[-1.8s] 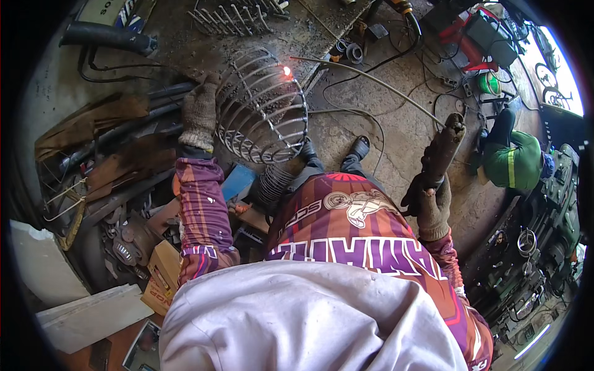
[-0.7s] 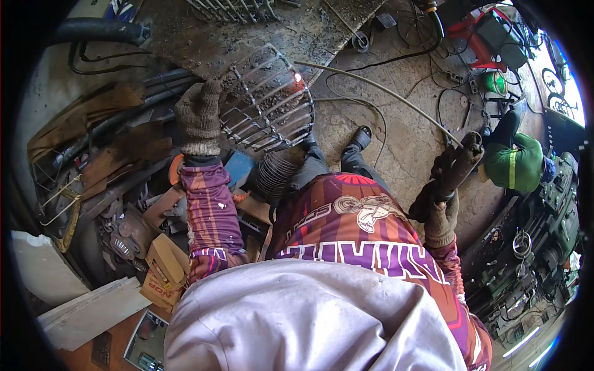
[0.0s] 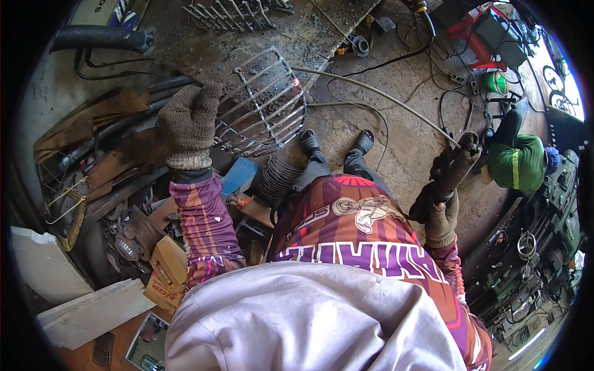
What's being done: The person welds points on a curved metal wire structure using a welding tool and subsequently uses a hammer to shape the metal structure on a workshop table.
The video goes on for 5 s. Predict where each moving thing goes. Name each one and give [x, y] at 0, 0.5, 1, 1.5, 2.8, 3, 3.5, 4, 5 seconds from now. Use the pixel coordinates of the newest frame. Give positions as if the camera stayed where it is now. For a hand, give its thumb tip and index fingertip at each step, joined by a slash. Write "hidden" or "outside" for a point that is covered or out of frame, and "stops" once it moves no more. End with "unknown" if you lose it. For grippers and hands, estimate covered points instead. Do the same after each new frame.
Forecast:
welding electrode holder with rod: [458, 165] [455, 164] [452, 164] [453, 159] [447, 157] stops
left hand: [217, 85]/[208, 92] [212, 85]/[206, 90] [211, 85]/[205, 93] [211, 87]/[202, 81] [216, 74]/[217, 86] [215, 76]/[216, 87] [213, 75]/[212, 85] [216, 78]/[216, 86] [220, 81]/[218, 88]

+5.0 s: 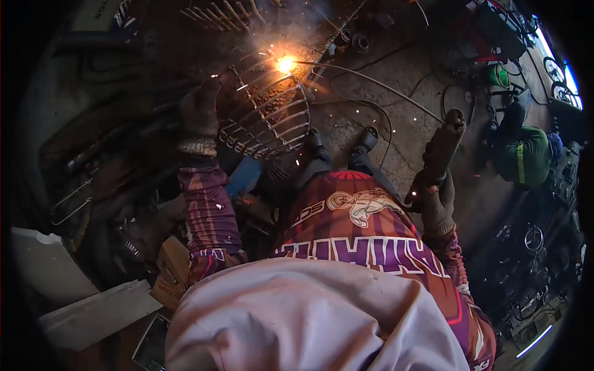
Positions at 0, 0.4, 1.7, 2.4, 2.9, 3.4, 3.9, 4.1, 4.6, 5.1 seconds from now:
welding electrode holder with rod: [445, 144] [443, 145] [451, 147] [442, 141] [438, 139] [431, 132] stops
left hand: [220, 81]/[218, 88] [212, 84]/[215, 89] [216, 83]/[213, 87] [213, 84]/[218, 93] [214, 87]/[222, 93] [217, 82]/[223, 91] [217, 80]/[222, 92] [216, 83]/[223, 100] [217, 85]/[223, 103] [217, 81]/[222, 98]
right hand: [434, 187]/[426, 157] [432, 188]/[425, 157] [437, 188]/[430, 160] [430, 184]/[425, 152] [426, 183]/[420, 151] [420, 174]/[415, 145] [415, 171]/[411, 143] [415, 171]/[409, 147] [416, 172]/[410, 153] [418, 172]/[412, 145]

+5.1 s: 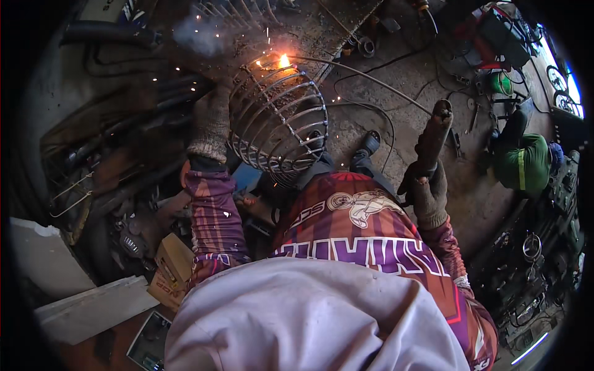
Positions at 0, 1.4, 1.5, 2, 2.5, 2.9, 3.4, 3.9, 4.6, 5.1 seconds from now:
left hand: [228, 80]/[231, 96] [229, 81]/[227, 83] [230, 83]/[230, 87] [226, 78]/[231, 96] [231, 80]/[233, 100] [228, 86]/[227, 90] [229, 79]/[235, 89] [230, 81]/[233, 96] [230, 82]/[232, 94] [225, 84]/[232, 90]

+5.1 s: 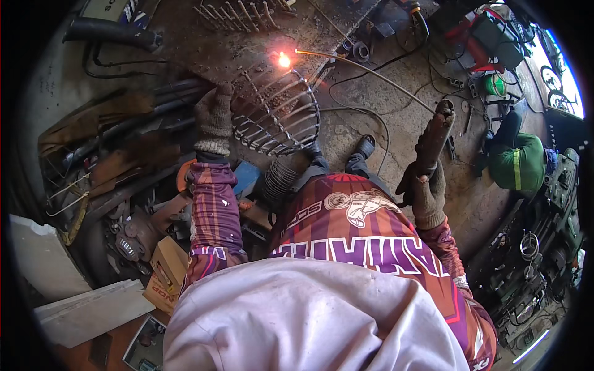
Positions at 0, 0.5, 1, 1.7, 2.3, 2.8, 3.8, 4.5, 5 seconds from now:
curved metal wire cage: [274, 109] [278, 121] stops
welding electrode holder with rod: [434, 136] [435, 139] [428, 133] [423, 129] [426, 130] [425, 132] [421, 130] [432, 138] [420, 136]
left hand: [225, 86]/[231, 92] [236, 79]/[241, 95] [238, 81]/[238, 103] [233, 88]/[234, 106] [234, 87]/[234, 100] [238, 86]/[236, 96] [237, 83]/[237, 105] stops
right hand: [423, 176]/[416, 149] [424, 177]/[419, 149] [415, 172]/[413, 147] [412, 173]/[408, 154] [408, 172]/[406, 147] [412, 171]/[411, 148] [411, 171]/[408, 151] [412, 175]/[418, 149] [403, 173]/[410, 149]

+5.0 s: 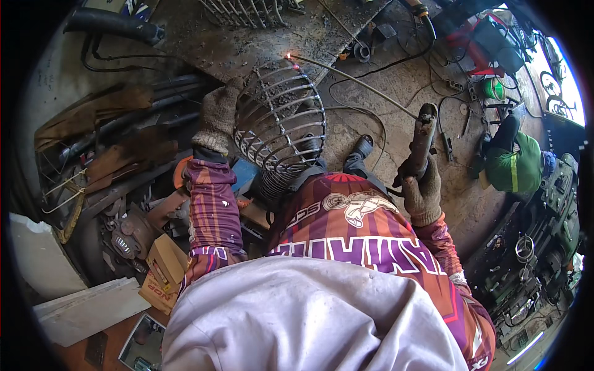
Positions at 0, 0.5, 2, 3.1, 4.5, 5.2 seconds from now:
curved metal wire cage: [279, 117] [279, 117] [279, 116] [274, 112] [247, 116] [224, 111]
welding electrode holder with rod: [421, 138] [422, 138] [419, 137] [466, 138] [478, 153] [476, 148]
left hand: [239, 80]/[235, 104] [238, 84]/[238, 88] [236, 79]/[238, 96] [220, 88]/[225, 100] [254, 134]/[217, 125] [229, 126]/[201, 120]
right hand: [405, 175]/[411, 151] [407, 175]/[411, 151] [404, 175]/[408, 151] [445, 167]/[444, 146] [458, 176]/[458, 154] [456, 170]/[455, 152]

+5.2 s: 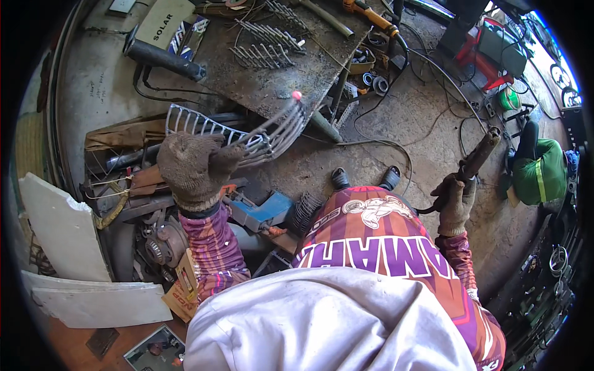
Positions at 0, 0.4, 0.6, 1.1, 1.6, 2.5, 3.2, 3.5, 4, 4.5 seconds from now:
curved metal wire cage: [239, 135] [249, 109] [254, 109] [251, 112] [255, 118] [249, 149] [267, 169] [270, 160] [278, 162] [280, 148]
welding electrode holder with rod: [480, 154] [476, 148] [477, 146] [480, 142] [500, 131] hidden outside outside outside outside
left hand: [243, 146]/[223, 142] [188, 119]/[194, 121] [190, 122]/[195, 119] [189, 126]/[204, 107] [201, 132]/[217, 117] [209, 154]/[223, 138] [222, 176]/[239, 161] [227, 167]/[246, 153] [231, 178]/[247, 158] [230, 172]/[236, 161]
right hand: [462, 181]/[461, 163] [459, 176]/[458, 162] [460, 174]/[460, 160] [465, 168]/[461, 164] [479, 151]/[483, 147] unknown

